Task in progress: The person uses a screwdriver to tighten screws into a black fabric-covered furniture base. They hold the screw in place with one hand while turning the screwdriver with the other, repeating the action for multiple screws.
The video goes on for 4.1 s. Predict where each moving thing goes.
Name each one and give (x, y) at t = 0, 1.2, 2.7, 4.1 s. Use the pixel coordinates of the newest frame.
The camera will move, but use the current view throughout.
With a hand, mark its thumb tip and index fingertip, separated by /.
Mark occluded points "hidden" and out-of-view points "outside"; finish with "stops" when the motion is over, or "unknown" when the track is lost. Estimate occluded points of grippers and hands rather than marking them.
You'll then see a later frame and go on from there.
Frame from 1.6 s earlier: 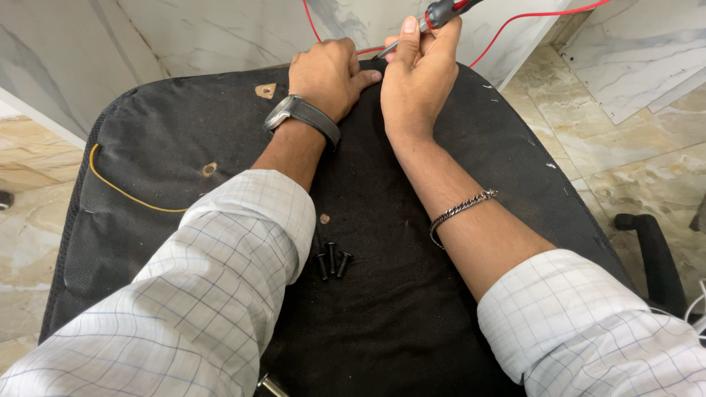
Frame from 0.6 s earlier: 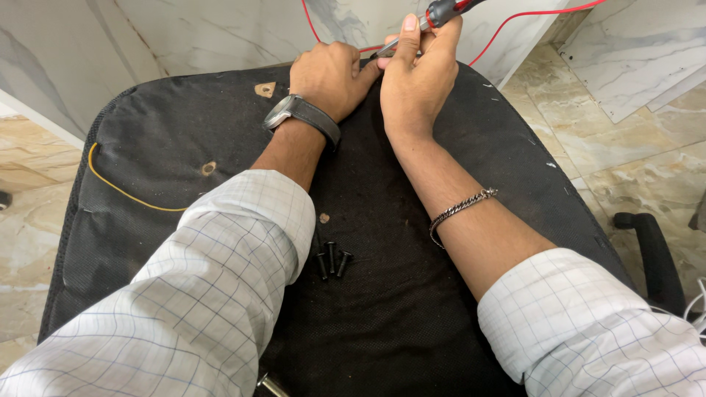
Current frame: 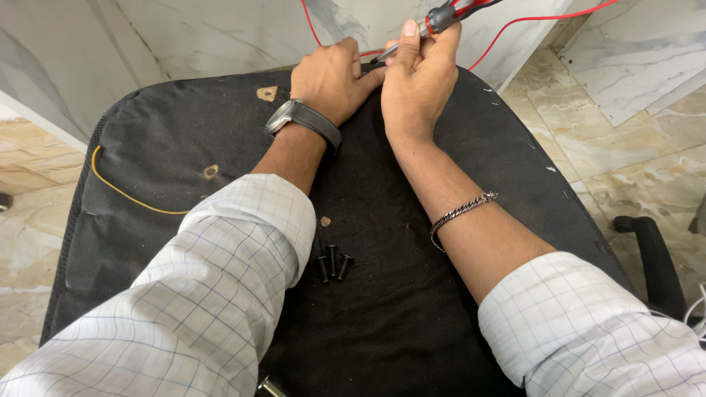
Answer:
left hand: (387, 77)/(352, 75) (371, 77)/(364, 72) (369, 69)/(361, 68) (375, 69)/(367, 64)

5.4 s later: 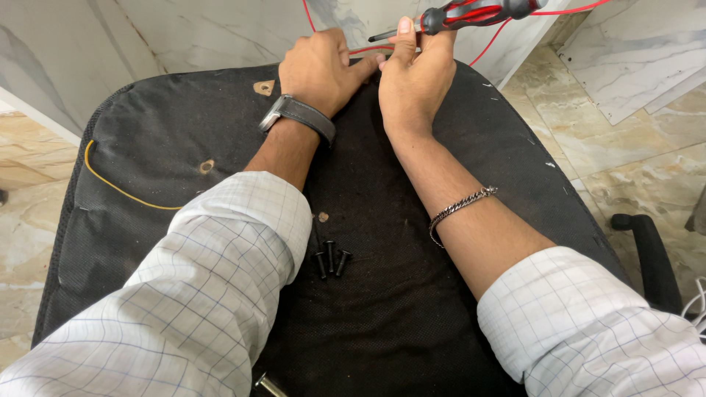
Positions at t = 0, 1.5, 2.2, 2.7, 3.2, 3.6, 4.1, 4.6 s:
left hand: (376, 64)/(338, 72) (367, 74)/(345, 63) (376, 81)/(345, 85) (376, 79)/(347, 77) (376, 78)/(354, 53) (376, 77)/(345, 63) (371, 68)/(348, 78) (368, 66)/(366, 64)

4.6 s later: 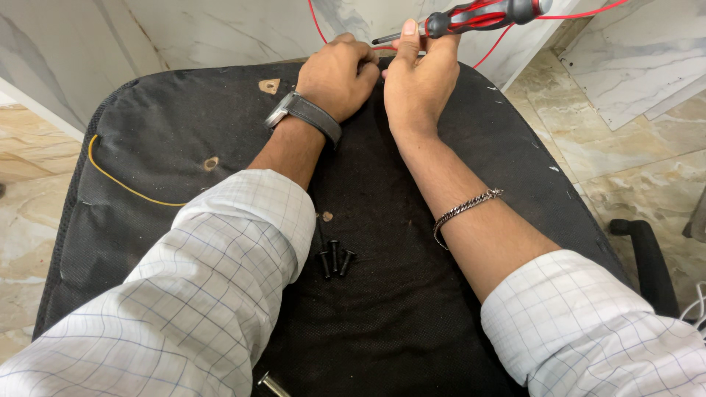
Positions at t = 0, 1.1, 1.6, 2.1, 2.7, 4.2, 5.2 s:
left hand: (372, 67)/(369, 64) (372, 67)/(353, 70) (370, 76)/(349, 76) (368, 78)/(363, 71) (362, 68)/(371, 63) (370, 73)/(359, 70) (374, 74)/(347, 69)

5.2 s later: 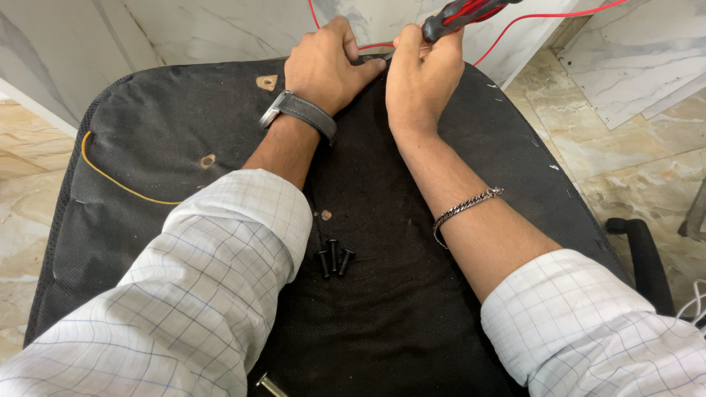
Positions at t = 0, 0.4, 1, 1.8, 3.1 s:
left hand: (375, 69)/(347, 63) (372, 67)/(360, 67) (375, 63)/(354, 67) (377, 60)/(356, 60) (372, 73)/(361, 60)

